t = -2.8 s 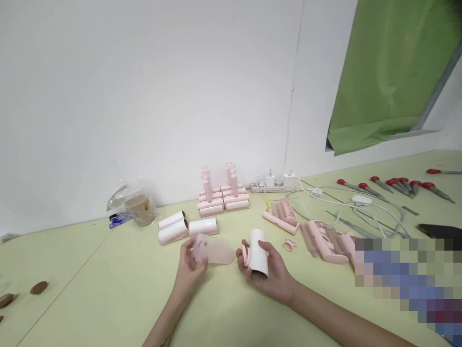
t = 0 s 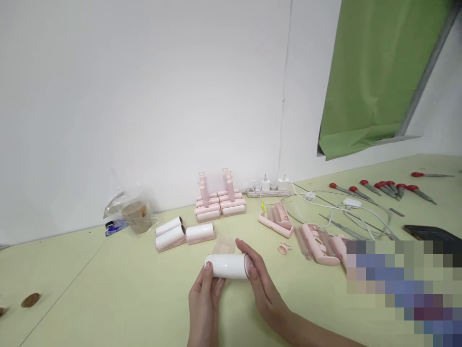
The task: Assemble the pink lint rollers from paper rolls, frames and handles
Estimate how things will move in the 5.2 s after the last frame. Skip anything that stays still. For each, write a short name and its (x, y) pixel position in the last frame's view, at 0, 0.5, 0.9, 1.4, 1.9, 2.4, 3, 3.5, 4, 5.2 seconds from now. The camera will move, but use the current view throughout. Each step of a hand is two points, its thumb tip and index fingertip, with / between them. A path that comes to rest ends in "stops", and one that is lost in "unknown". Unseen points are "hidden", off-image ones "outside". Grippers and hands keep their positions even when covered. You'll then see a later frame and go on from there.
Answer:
white paper roll: (227, 266) (222, 268) (204, 280) (206, 262) (230, 268) (224, 301) (244, 330) (234, 312) (230, 290) (245, 301)
translucent pink roller cover: (224, 247) (224, 247) (224, 247) (224, 247) (224, 247) (224, 247) (224, 247) (224, 247) (224, 247) (243, 309)
pink roller frame: (275, 225) (275, 225) (270, 225) (261, 218) (240, 263) (241, 303) (258, 341) (244, 298) (231, 271) (244, 283)
pink round end cap: (248, 266) (226, 288) (205, 308) (216, 278) (239, 293) hidden hidden hidden hidden hidden
left hand: (211, 262)/(217, 255) (215, 259)/(225, 252) (197, 247)/(213, 248) (194, 237)/(205, 239) (214, 239)/(221, 235) (248, 304)/(229, 259) outside/(244, 326) (245, 301)/(228, 270) (229, 280)/(219, 261) (234, 317)/(231, 283)
right hand: (249, 266)/(241, 243) (229, 326)/(211, 312) (258, 219)/(256, 216) (253, 206)/(252, 200) (234, 236)/(226, 233) (244, 275)/(238, 263) (270, 333)/(262, 334) (281, 245)/(283, 249) (249, 283)/(242, 267) (251, 290)/(249, 280)

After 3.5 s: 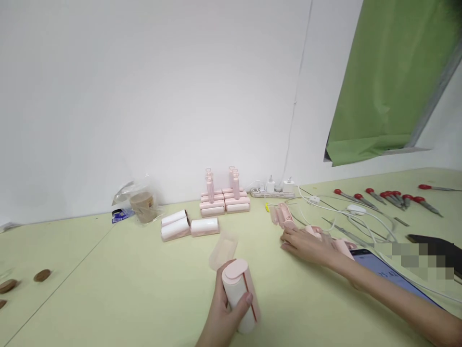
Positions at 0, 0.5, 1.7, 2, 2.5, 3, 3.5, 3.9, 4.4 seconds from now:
white paper roll: (238, 299) (234, 279) (247, 291) (250, 290) (251, 289) (251, 290) (250, 292) (254, 296) (257, 290)
translucent pink roller cover: (223, 250) (223, 250) (248, 294) (251, 295) (250, 295) (251, 295) (253, 298) (255, 303) (258, 296)
pink roller frame: (247, 287) (236, 261) (246, 275) (248, 277) (249, 276) (244, 278) (243, 279) (257, 283) (261, 277)
translucent pink handle tube: (274, 215) (274, 215) (274, 215) (272, 215) (261, 212) (253, 257) (248, 261) (249, 254) (247, 253)
pink heart-shaped handle cap: (286, 243) hidden hidden hidden hidden hidden hidden (271, 214) (248, 234)
left hand: (249, 289)/(232, 262) (234, 269)/(224, 253) (236, 305)/(234, 275) (233, 301)/(229, 266) (233, 301)/(232, 270) (233, 301)/(231, 269) (233, 311)/(229, 270) (264, 258)/(243, 221) (264, 253)/(257, 260)
right hand: (283, 244)/(285, 247) (252, 274)/(246, 259) (254, 281)/(252, 272) (263, 220)/(263, 222) (260, 217)/(260, 220) (259, 269)/(252, 265) (259, 271)/(252, 260) (265, 224)/(261, 200) (247, 240)/(237, 232)

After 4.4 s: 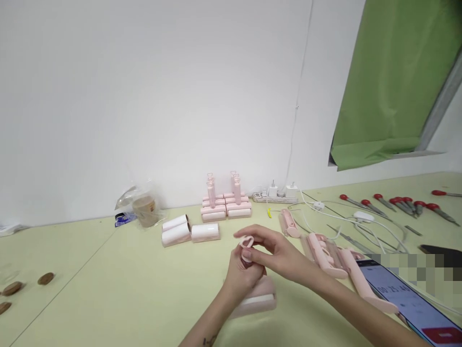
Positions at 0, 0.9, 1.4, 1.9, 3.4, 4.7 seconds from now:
white paper roll: (256, 303) (255, 305) (258, 309) (262, 309) (257, 310) (242, 224)
translucent pink roller cover: (257, 308) (256, 312) (259, 316) (263, 317) (257, 316) (241, 227)
pink roller frame: (261, 288) (263, 290) (260, 293) (267, 295) (261, 297) (242, 217)
translucent pink handle tube: (247, 262) (244, 263) (250, 271) (248, 265) (251, 277) (241, 204)
pink heart-shaped handle cap: (247, 243) (247, 247) (248, 246) (247, 250) (248, 255) (241, 193)
white paper roll: (205, 230) (205, 230) (205, 230) (205, 230) (205, 230) (255, 285)
translucent pink roller cover: (206, 238) (206, 238) (206, 238) (206, 238) (206, 238) (246, 277)
left hand: (265, 262)/(257, 270) (262, 265)/(257, 266) (259, 271)/(258, 263) (251, 248)/(252, 267) (232, 245)/(257, 282) (249, 235)/(240, 244)
right hand: (246, 250)/(236, 240) (243, 253)/(237, 265) (241, 254)/(237, 263) (247, 259)/(231, 258) (265, 313)/(252, 267) (259, 249)/(238, 268)

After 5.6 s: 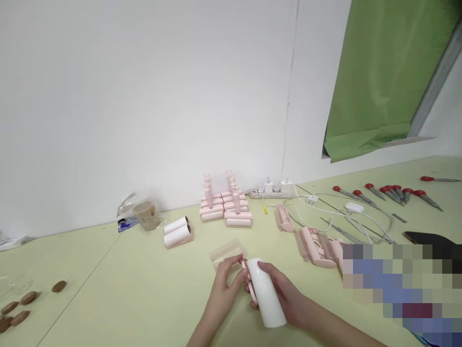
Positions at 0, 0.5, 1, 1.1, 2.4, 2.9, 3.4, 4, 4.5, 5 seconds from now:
white paper roll: (266, 293) (269, 304) (238, 263) (245, 268) (239, 299) (226, 287) (239, 298) (241, 301) (256, 314) (254, 319)
pink roller frame: (285, 218) (285, 218) (285, 218) (285, 218) (282, 217) (264, 305) (255, 303) (261, 314) (278, 334) (271, 322)
pink round end cap: (244, 267) (249, 269) (220, 259) hidden hidden hidden hidden hidden hidden hidden
pink round end cap: (252, 292) (259, 313) (259, 271) (261, 271) (244, 328) (236, 312) hidden hidden hidden hidden
left hand: (242, 270)/(243, 257) (245, 271)/(252, 260) (226, 264)/(223, 246) (235, 274)/(235, 254) (231, 263)/(252, 285) (220, 261)/(229, 261) (237, 267)/(250, 269) (263, 301)/(250, 267) outside/(273, 303) (261, 344)/(263, 300)
right hand: (255, 259)/(245, 268) (250, 267)/(249, 302) (262, 249)/(254, 253) (261, 252)/(252, 251) (279, 216)/(279, 213) (251, 262)/(257, 271) (246, 257)/(250, 262) (257, 269)/(253, 265) (286, 315)/(278, 316) (285, 303)/(266, 290)

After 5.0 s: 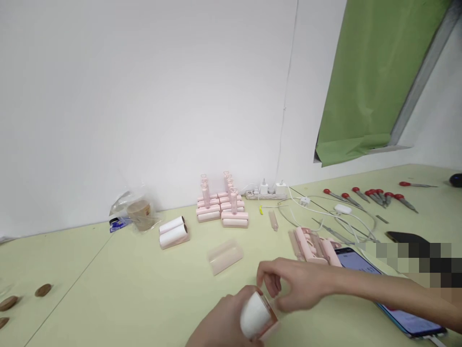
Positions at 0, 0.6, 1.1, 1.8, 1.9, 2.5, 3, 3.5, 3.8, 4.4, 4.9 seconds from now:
white paper roll: (254, 315) (238, 286) (245, 268) (247, 288) (248, 288) (248, 286) (250, 287) (248, 287) (246, 288) (243, 292) (243, 298)
translucent pink roller cover: (225, 255) (225, 255) (246, 279) (249, 294) (250, 294) (250, 292) (251, 293) (250, 293) (248, 294) (244, 298) (244, 305)
pink roller frame: (269, 318) (250, 280) (238, 256) (245, 275) (246, 275) (244, 276) (244, 275) (242, 277) (243, 276) (240, 279) (246, 286)
translucent pink handle tube: (274, 221) (274, 221) (274, 221) (272, 221) (272, 222) (249, 257) (250, 261) (246, 259) (243, 258) (239, 262) (238, 262)
pink heart-shaped handle cap: hidden hidden hidden hidden hidden hidden hidden hidden (308, 238) (309, 238) (280, 228)
left hand: (260, 340)/(261, 297) (245, 292)/(222, 248) (234, 293)/(228, 268) (233, 302)/(231, 270) (234, 303)/(231, 271) (235, 304)/(231, 271) (235, 305)/(232, 271) (235, 304)/(231, 276) (231, 303)/(229, 275) (229, 306)/(228, 275) (250, 268)/(236, 234)
right hand: (282, 299)/(264, 287) (251, 279)/(240, 268) (240, 254)/(231, 249) (262, 214)/(262, 210) (263, 216)/(263, 214) (247, 261)/(249, 260) (256, 269)/(246, 266) (241, 266)/(249, 265) (253, 256)/(253, 252) (303, 243)/(311, 246) (283, 226)/(275, 215)

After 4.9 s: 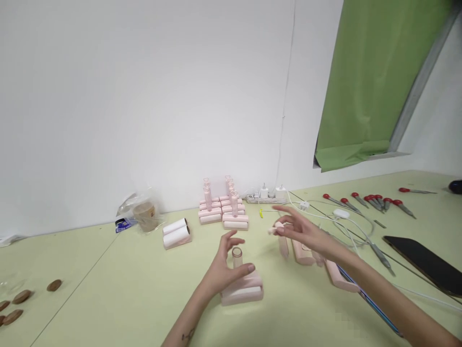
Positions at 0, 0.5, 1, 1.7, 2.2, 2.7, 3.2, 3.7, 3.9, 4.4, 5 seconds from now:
white paper roll: (242, 294) (242, 293) (243, 295) (249, 295) (249, 296) (249, 297) (209, 234) (209, 227) stops
translucent pink roller cover: (243, 300) (243, 300) (244, 301) (250, 303) (250, 304) (250, 306) (210, 238) (209, 231) stops
pink roller frame: (245, 282) (248, 281) (250, 283) (251, 285) (252, 286) (253, 287) (209, 227) (208, 221) stops
translucent pink handle tube: (238, 260) (236, 260) (237, 263) (237, 266) (238, 268) (238, 270) (208, 216) (208, 209) stops
pink heart-shaped handle cap: (276, 228) (236, 244) (236, 247) (237, 248) (238, 252) (237, 253) (207, 202) (207, 198) stops
white paper roll: (176, 237) (176, 237) (176, 237) (176, 237) (176, 237) (176, 237) (176, 238) (179, 239) (181, 242) (251, 270) (253, 266)
translucent pink roller cover: (179, 243) (179, 243) (179, 243) (179, 243) (179, 243) (179, 243) (179, 244) (182, 245) (185, 249) (234, 253) (219, 257)
left hand: (249, 266)/(236, 235) (251, 253)/(245, 265) (252, 264)/(243, 268) (234, 254)/(241, 262) unknown
right hand: (279, 227)/(273, 217) (239, 248)/(233, 241) (235, 255)/(235, 254) (231, 259)/(216, 269) (230, 262)/(224, 266) (234, 259)/(234, 262) (201, 204)/(201, 203) (215, 229)/(211, 225) (225, 256)/(221, 250) (248, 243)/(231, 259) (252, 240)/(236, 240)

